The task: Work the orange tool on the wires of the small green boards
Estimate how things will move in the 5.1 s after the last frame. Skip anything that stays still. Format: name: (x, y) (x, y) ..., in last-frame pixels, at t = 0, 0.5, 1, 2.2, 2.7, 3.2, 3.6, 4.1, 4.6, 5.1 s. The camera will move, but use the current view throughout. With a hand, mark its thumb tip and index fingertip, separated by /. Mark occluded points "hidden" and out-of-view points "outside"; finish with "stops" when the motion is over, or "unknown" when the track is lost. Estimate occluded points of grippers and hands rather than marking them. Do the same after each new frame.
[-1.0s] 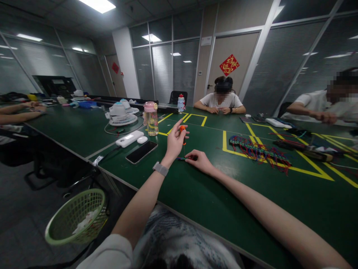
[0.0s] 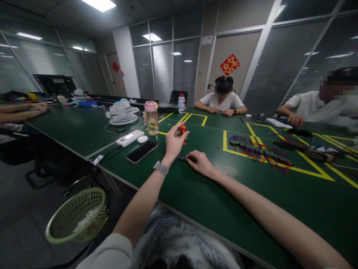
orange screwdriver: (184, 136) (175, 136) (181, 153) (174, 146) stops
small green board with wires: (182, 159) (182, 159) (185, 160) (184, 158) (240, 176) (281, 182) (283, 183) (283, 182) stops
left hand: (189, 132)/(185, 122) (177, 128)/(174, 122) (186, 159)/(185, 153) (180, 142)/(180, 141) (179, 141)/(180, 141) (179, 141)/(180, 141) stops
right hand: (188, 160)/(186, 160) (188, 160)/(184, 161) (187, 161)/(184, 162) (186, 157)/(185, 158) (248, 176)/(246, 177) (291, 184)/(289, 183) (293, 183)/(291, 183) (292, 183)/(290, 183) (293, 184)/(290, 182) (295, 184)/(295, 183)

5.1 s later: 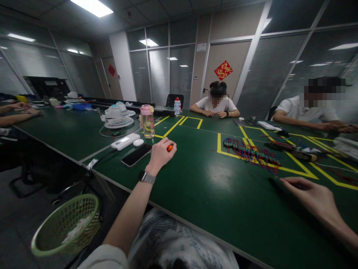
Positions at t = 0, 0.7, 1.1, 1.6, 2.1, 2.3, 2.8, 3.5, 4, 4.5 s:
right hand: (282, 183)/(283, 182) (277, 182)/(279, 185) (275, 180)/(278, 186) (275, 178)/(277, 185) (272, 179)/(275, 186) (269, 180)/(273, 186) (275, 188)/(275, 187) (277, 187)/(274, 186) (277, 185)/(277, 186) (274, 186)/(274, 187)

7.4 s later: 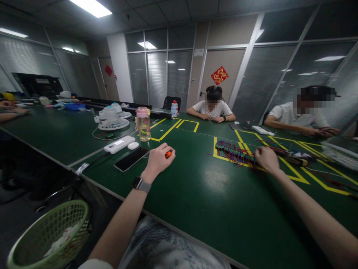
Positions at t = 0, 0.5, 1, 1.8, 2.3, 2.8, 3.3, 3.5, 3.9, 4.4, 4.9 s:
orange screwdriver: (168, 154) (169, 155) (170, 155) hidden hidden hidden hidden (181, 145) (182, 146) (179, 146) (179, 146)
small green board with wires: (218, 146) (216, 145) (203, 152) (175, 167) (176, 168) (177, 168) (177, 168) (178, 168) (176, 169) stops
left hand: (174, 151)/(173, 153) (175, 151)/(174, 154) (175, 151)/(174, 153) (176, 127)/(178, 134) (177, 131)/(179, 139) (179, 133)/(180, 141) (182, 138)/(186, 142) (183, 138)/(187, 137) (184, 140)/(190, 136) (184, 140)/(186, 137) (183, 140)/(185, 136)
right hand: (255, 151)/(255, 153) (220, 147)/(217, 147) unknown

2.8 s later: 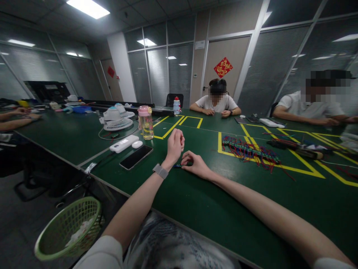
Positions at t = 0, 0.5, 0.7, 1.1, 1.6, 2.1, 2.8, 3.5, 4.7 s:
left hand: (180, 130)/(182, 138) (184, 135)/(188, 139) (185, 135)/(189, 133) (186, 137)/(191, 133) (186, 137)/(187, 134) (185, 137)/(187, 133) (191, 143)/(192, 139) (188, 140)/(189, 132) (185, 136)/(187, 133)
right hand: (182, 169)/(183, 160) (183, 168)/(182, 161) (183, 168)/(180, 161) (183, 168)/(181, 167) stops

